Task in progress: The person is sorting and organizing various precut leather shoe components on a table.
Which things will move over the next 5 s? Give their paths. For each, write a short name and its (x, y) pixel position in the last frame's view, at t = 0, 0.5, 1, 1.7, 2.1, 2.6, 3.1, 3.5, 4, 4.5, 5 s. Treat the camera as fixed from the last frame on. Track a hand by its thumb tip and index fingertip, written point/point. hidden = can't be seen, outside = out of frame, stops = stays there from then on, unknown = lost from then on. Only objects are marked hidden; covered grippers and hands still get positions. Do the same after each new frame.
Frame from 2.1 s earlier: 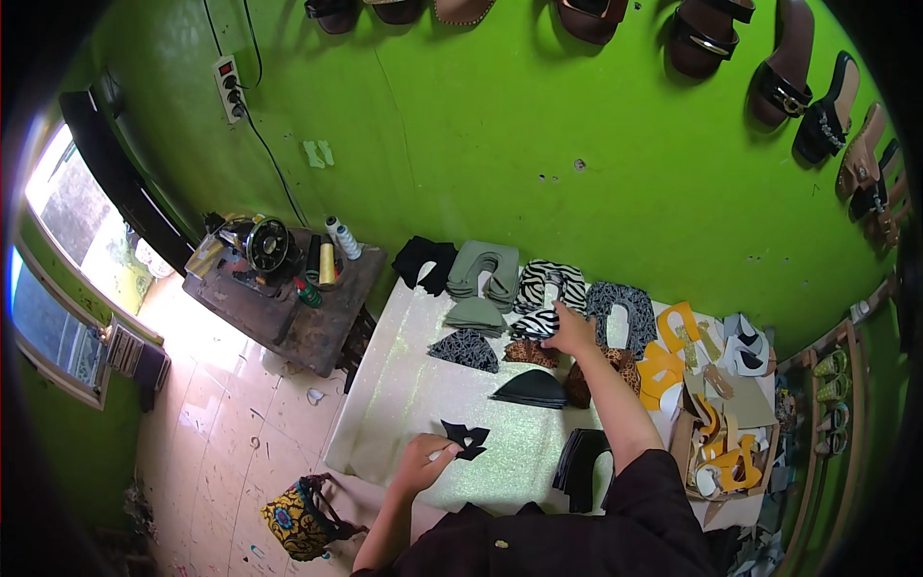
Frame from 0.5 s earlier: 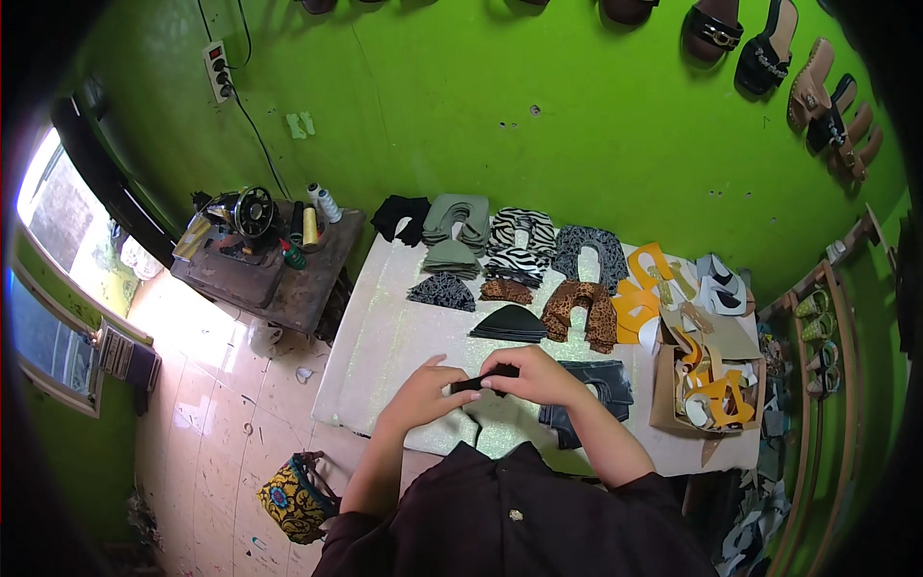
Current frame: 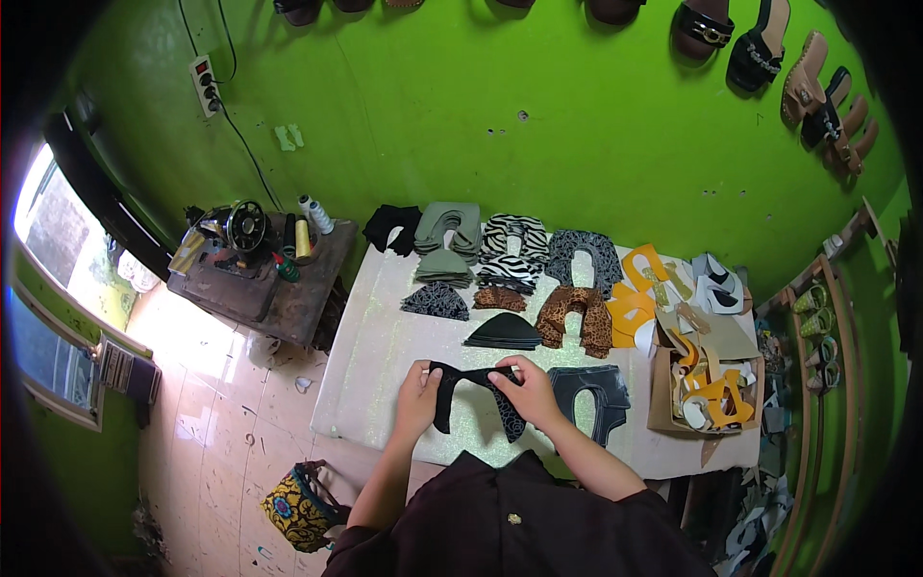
black U-shaped shoe upper: (473, 376) (426, 296) (393, 221) stops
bunch of yellow and tan pieces: (711, 394) (711, 394) (711, 394) (711, 394) (711, 394) (711, 394) (703, 388) (691, 393) (692, 390) (666, 396) (665, 392)
left hand: (438, 371)/(437, 368) (383, 301)/(390, 299) (355, 232)/(365, 233) (380, 226)/(384, 221) (353, 271)/(356, 268) (506, 351)/(508, 339) (655, 404)/(663, 387) (689, 403)/(698, 387) (711, 393)/(721, 379) (696, 413)/(685, 413) (691, 415)/(684, 412)
right hand: (491, 379)/(498, 368) (461, 328)/(452, 306) (414, 243)/(407, 229) (411, 237)/(420, 225) (436, 280)/(436, 270) (590, 367)/(591, 358) (705, 401)/(720, 385) (701, 397)/(708, 380) (683, 436)/(683, 429) (708, 385)/(708, 379) (712, 395)/(711, 386)

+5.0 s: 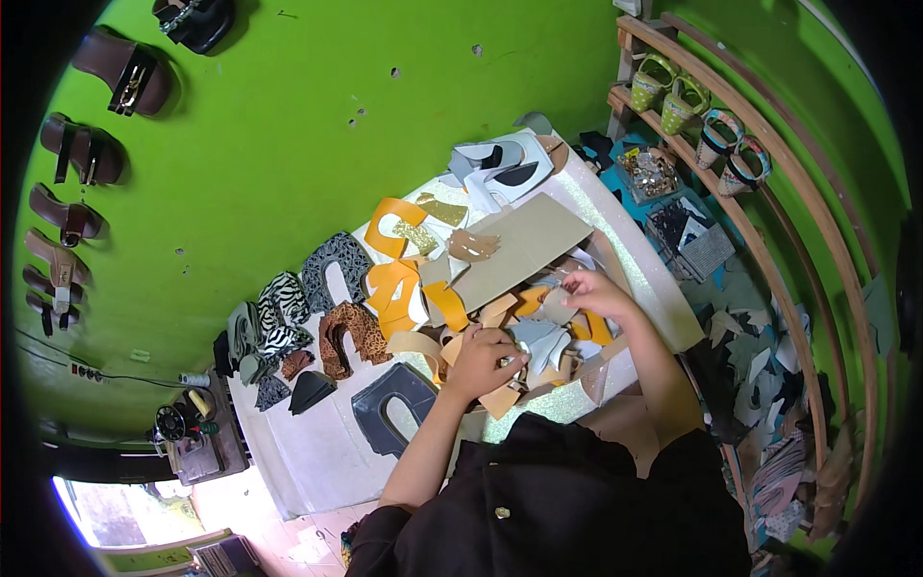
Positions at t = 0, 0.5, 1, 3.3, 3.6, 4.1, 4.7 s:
black U-shaped shoe upper: hidden hidden hidden (563, 314) (572, 326) (567, 299) (538, 293)
small olive-green piece: hidden hidden (509, 316) (525, 359) (528, 358) (531, 345) (480, 334)
bunch of yellow and tan pieces: (461, 361) (464, 365) (468, 362) (466, 373) (469, 373) (470, 373) (483, 370)
left hand: (523, 361)/(516, 358) (528, 361)/(522, 332) (501, 312)/(511, 315) (512, 352)/(511, 345) (514, 351)/(513, 344) (511, 343)/(514, 334) (496, 330)/(493, 310)
right hand: (561, 303)/(558, 289) (557, 300)/(552, 266) (539, 317)/(527, 302) (581, 313)/(576, 313) (586, 334)/(581, 327) (586, 288)/(576, 289) (555, 256)/(544, 246)

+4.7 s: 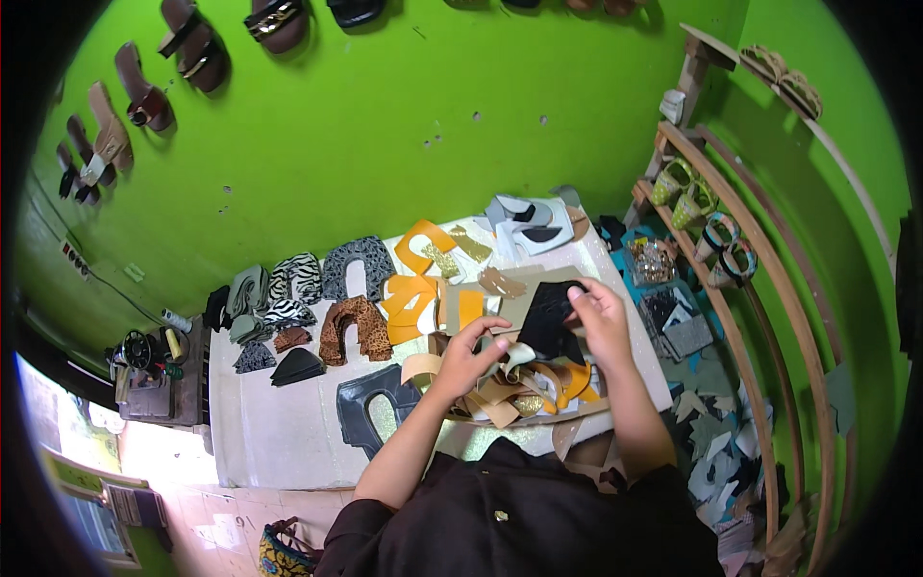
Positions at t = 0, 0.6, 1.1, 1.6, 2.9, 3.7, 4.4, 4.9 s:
black U-shaped shoe upper: (549, 317) (400, 363) (304, 423) (241, 387) (224, 307) stops
small olive-green piece: (490, 343) (390, 414) (287, 449) (233, 428) hidden hidden (228, 327) (243, 323)
left hand: (506, 342)/(506, 327) (380, 378)/(375, 371) (299, 430)/(302, 420) (241, 415)/(244, 416) (212, 305)/(212, 310) (209, 312)/(211, 310) (219, 337)/(221, 332) (236, 324)/(240, 327)
right hand: (570, 290)/(562, 282) (446, 349)/(449, 310) (291, 406)/(299, 402) (239, 367)/(244, 368) (231, 299)/(240, 302) (229, 318)/(229, 310) (228, 357)/(235, 338) (252, 324)/(260, 323)

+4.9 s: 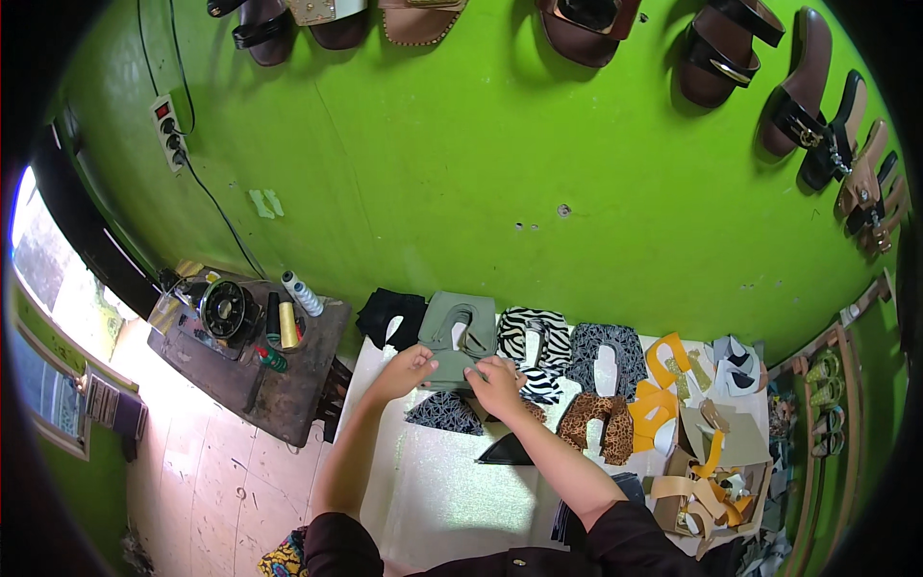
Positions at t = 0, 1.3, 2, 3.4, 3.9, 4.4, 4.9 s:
glossy tan strap piece: hidden hidden hidden (725, 543) (691, 541) (738, 537) hidden
bunch of yellow and tan pieces: (698, 496) (698, 496) (698, 496) (732, 482) (729, 491) (729, 491) (711, 484)
left hand: (438, 363)/(436, 365) (451, 398)/(449, 348) (581, 502)/(574, 458) (691, 520)/(703, 487) (700, 501)/(709, 479) (692, 498)/(701, 477) (670, 500)/(679, 485)
right hand: (466, 374)/(472, 373) (460, 398)/(468, 353) (602, 487)/(623, 457) (747, 511)/(756, 488) (681, 550)/(690, 548) (740, 545)/(744, 533) (670, 507)/(666, 493)

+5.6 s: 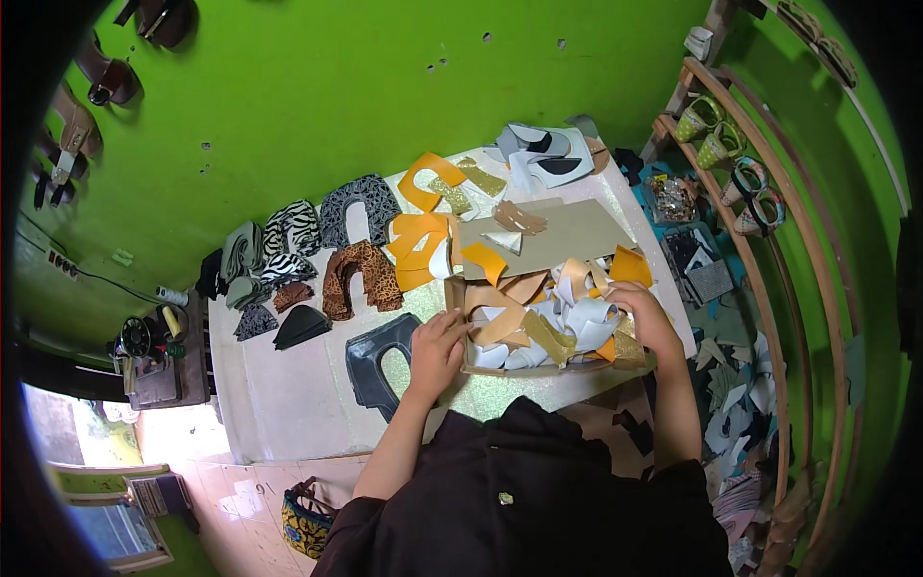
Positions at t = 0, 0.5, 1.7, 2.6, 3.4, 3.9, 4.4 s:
bunch of gold and white pieces: (555, 332) (553, 337) (590, 269) (629, 271) (583, 279) hidden hidden
left hand: (459, 344)/(469, 325) (494, 349)/(498, 330) (492, 323)/(509, 312) (550, 312)/(544, 300) (494, 352)/(508, 342) (505, 356)/(507, 329) (500, 357)/(469, 318)
right hand: (614, 315)/(606, 307) (608, 316)/(600, 310) (621, 277)/(621, 249) (654, 279)/(672, 254) (589, 301)/(602, 258) (568, 349)/(568, 295) (619, 322)/(650, 289)

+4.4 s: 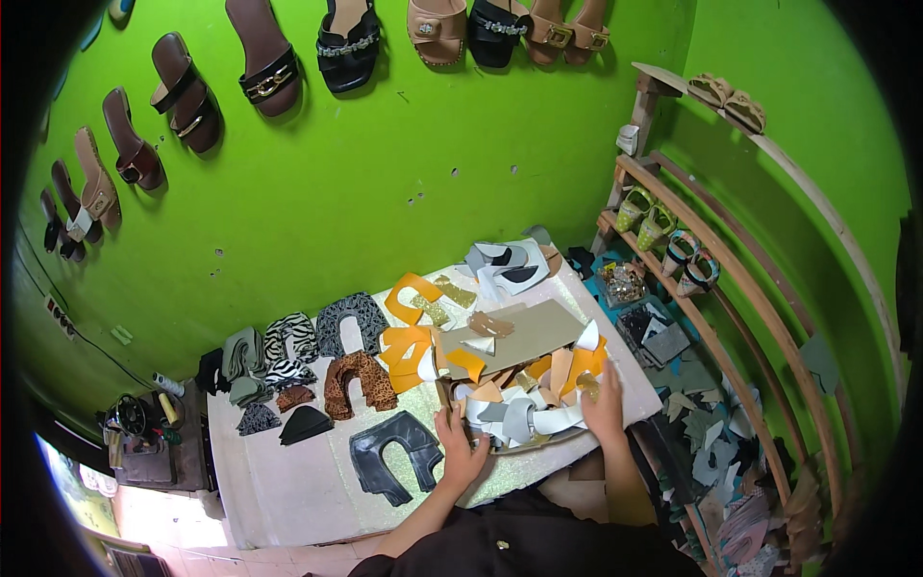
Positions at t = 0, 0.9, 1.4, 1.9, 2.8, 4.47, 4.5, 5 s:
black-and-grey patterned shoe upper: hidden hidden (511, 271) (536, 274) (551, 381) (290, 478) (289, 478) (254, 483)
small leopard-print piece: hidden hidden hidden hidden hidden (368, 385) (352, 388) (304, 392)
left hand: (487, 437)/(457, 407) (431, 422)/(421, 411) (426, 421)/(420, 412) (450, 386)/(444, 376) (519, 361)/(511, 362) (262, 508)/(256, 505) (261, 506)/(255, 504) (235, 497)/(228, 493)
right hand: (584, 392)/(607, 361) (525, 283)/(519, 274) (535, 275)/(529, 269) (550, 248)/(541, 240) (586, 335)/(539, 337) (392, 379)/(393, 376) (374, 385)/(377, 383) (310, 397)/(312, 395)

